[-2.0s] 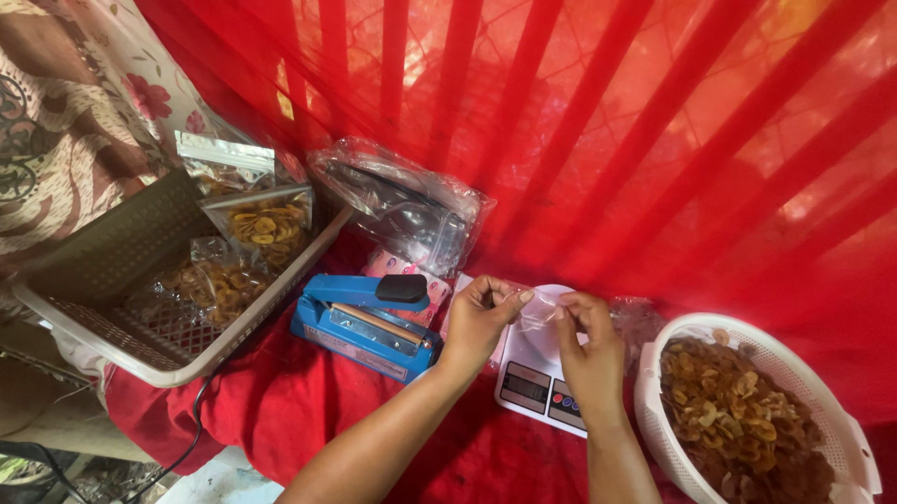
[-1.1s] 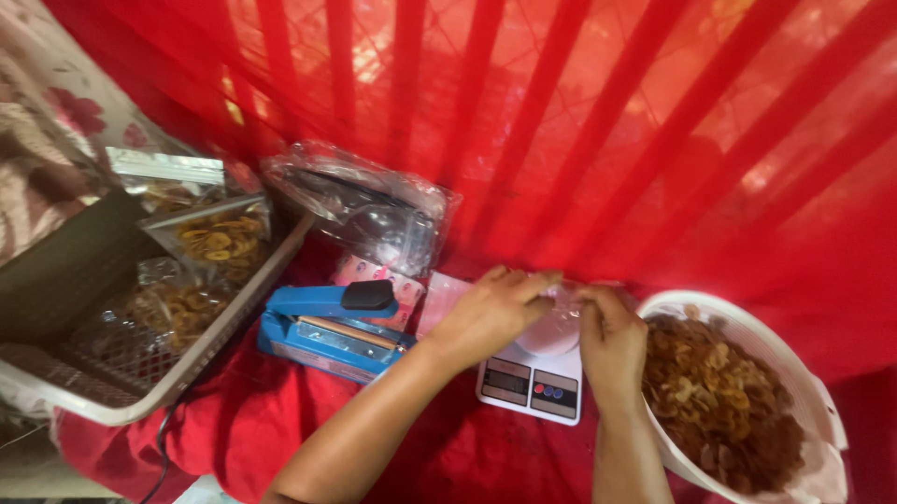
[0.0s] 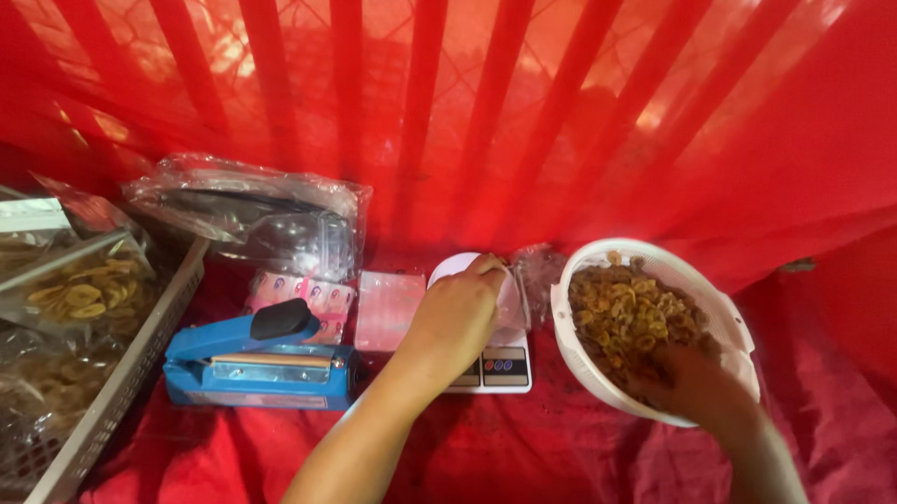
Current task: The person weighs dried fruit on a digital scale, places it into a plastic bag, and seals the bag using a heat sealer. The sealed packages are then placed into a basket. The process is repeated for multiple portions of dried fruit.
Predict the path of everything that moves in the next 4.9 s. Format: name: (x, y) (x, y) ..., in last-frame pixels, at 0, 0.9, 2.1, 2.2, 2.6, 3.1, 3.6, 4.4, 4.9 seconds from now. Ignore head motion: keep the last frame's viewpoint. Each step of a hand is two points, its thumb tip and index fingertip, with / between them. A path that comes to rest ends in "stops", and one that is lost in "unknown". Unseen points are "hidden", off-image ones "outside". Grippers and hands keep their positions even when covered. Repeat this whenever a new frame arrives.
small clear plastic bag: (510, 301) (513, 317) (508, 297) (505, 295) (522, 296) (521, 297) (523, 297) (525, 299) (532, 307)
left hand: (493, 307)/(497, 291) (493, 316)/(502, 307) (504, 306)/(505, 263) (496, 296)/(501, 256) (502, 303)/(510, 282) (503, 300)/(511, 267) (502, 301)/(511, 270) (504, 303)/(514, 271) (512, 309)/(523, 283)
right hand: (636, 382)/(655, 373) (591, 307)/(585, 305) (617, 312)/(617, 305) (623, 332)/(621, 326) (631, 315)/(631, 306) (609, 275)/(610, 265) (658, 307)/(661, 295) (639, 305)/(650, 295) (633, 281)/(640, 280)

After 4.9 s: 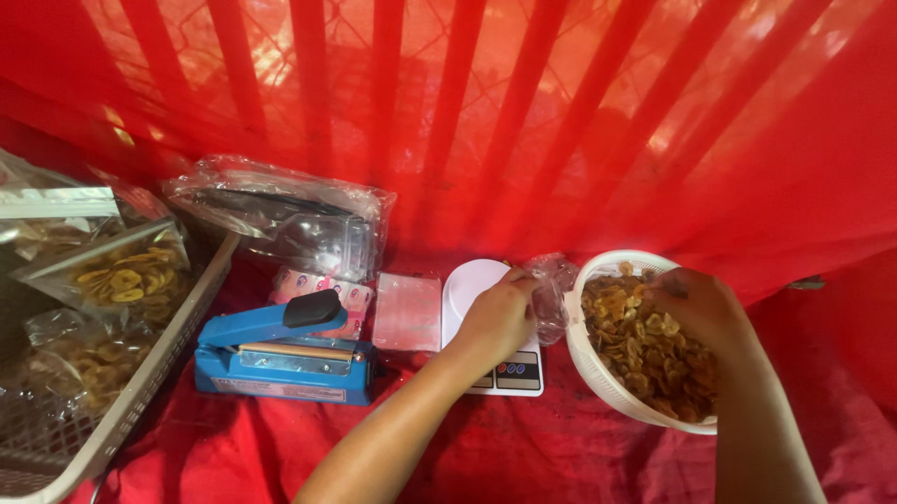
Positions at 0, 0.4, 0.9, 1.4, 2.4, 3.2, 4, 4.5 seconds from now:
left hand: (527, 312)/(539, 287) (530, 311)/(537, 290) (523, 307)/(529, 279) (543, 316)/(551, 293) (530, 303)/(532, 270) (529, 303)/(538, 272) (526, 306)/(534, 276) (532, 321)/(543, 293)
right hand: (644, 290)/(650, 289) (570, 289)/(573, 275) (678, 314)/(680, 304) (573, 293)/(571, 272) (630, 386)/(655, 331) (622, 382)/(643, 330) (663, 310)/(664, 296) (635, 305)/(638, 295)

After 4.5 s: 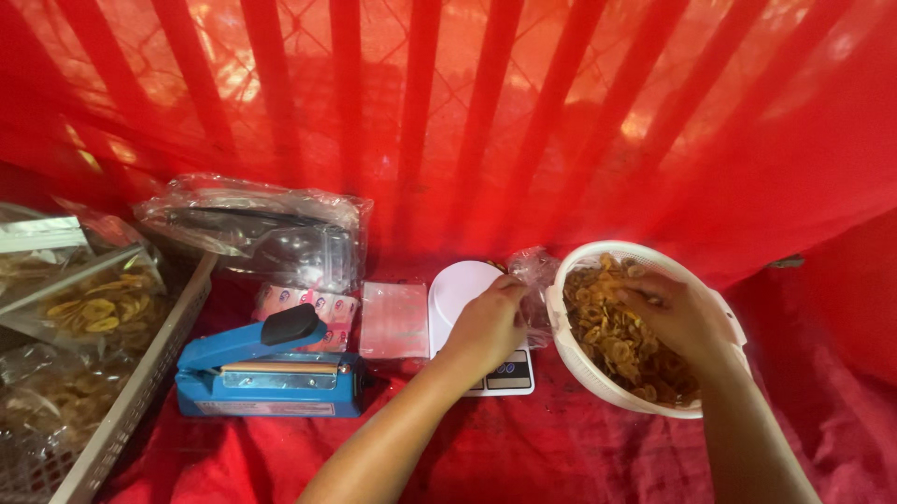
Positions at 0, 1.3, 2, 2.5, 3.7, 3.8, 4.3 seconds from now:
left hand: (517, 320)/(527, 291) (534, 335)/(533, 305) (530, 321)/(536, 303) (514, 309)/(521, 283) (519, 306)/(525, 276) (519, 308)/(526, 279) (527, 316)/(536, 292)
right hand: (619, 298)/(622, 287) (570, 302)/(568, 287) (593, 307)/(593, 299) (630, 304)/(633, 294) (661, 340)/(663, 323) (663, 339)/(665, 326) (656, 317)/(653, 314)

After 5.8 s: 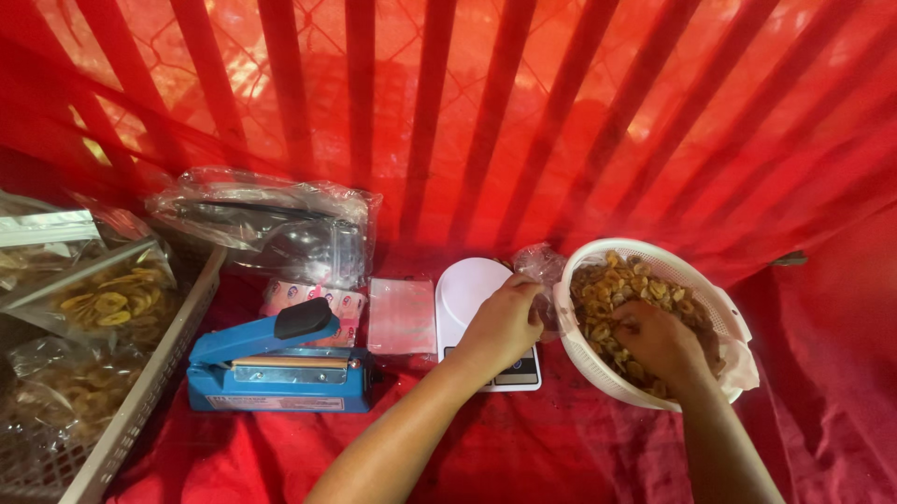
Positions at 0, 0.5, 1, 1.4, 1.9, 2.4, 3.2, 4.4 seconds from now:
right hand: (619, 329)/(618, 315) (615, 302)/(608, 291) (601, 307)/(602, 294) (672, 294)/(673, 287) (608, 327)/(614, 312) (622, 305)/(622, 304) (624, 314)/(620, 307) (590, 295)/(592, 277)

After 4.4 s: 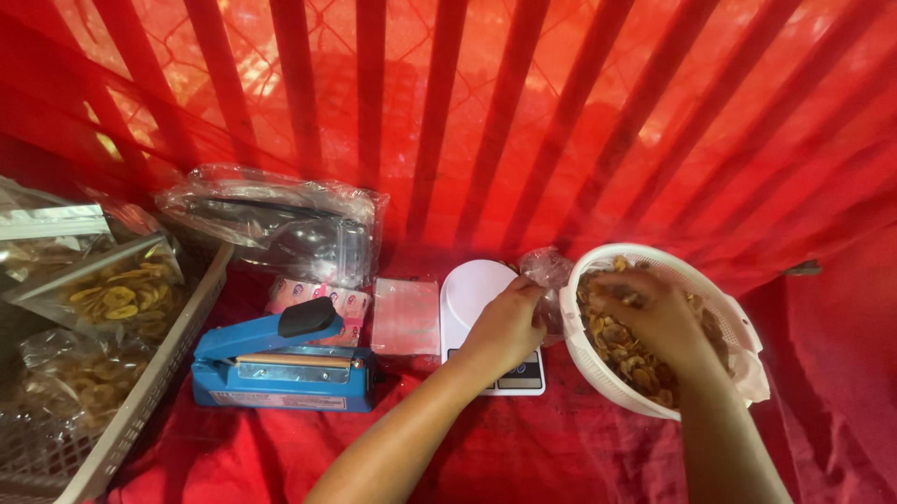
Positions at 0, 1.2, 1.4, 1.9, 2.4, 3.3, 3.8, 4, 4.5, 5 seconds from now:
right hand: (593, 299)/(595, 281) (666, 280)/(680, 278) (648, 313)/(638, 302) (641, 310)/(644, 305) (639, 291)/(643, 291) (605, 298)/(599, 284) (625, 291)/(620, 283) (602, 289)/(598, 280) (611, 306)/(610, 304) (579, 298)/(570, 287)

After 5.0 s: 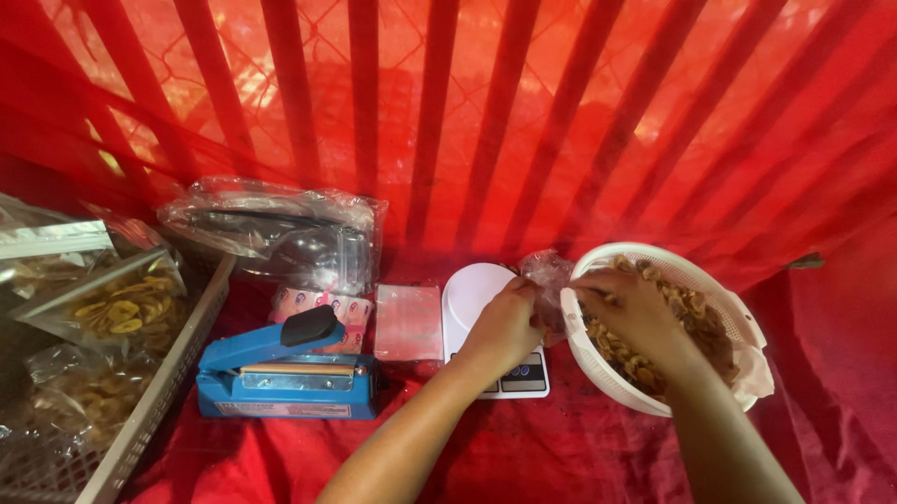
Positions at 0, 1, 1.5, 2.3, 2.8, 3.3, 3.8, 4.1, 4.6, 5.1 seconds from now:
left hand: (540, 327)/(543, 298) (530, 314)/(537, 284) (532, 315)/(537, 286) (532, 317)/(538, 286) (530, 315)/(539, 288) (534, 317)/(540, 289) (533, 313)/(541, 285) (531, 313)/(543, 280) (524, 307)/(529, 287) (527, 308)/(533, 279)
right hand: (580, 296)/(572, 286) (629, 325)/(620, 307) (625, 330)/(627, 308) (656, 292)/(645, 286) (652, 297)/(642, 286) (638, 296)/(640, 287) (609, 294)/(609, 283) (623, 282)/(621, 278) (607, 265)/(605, 260) (646, 281)/(634, 267)

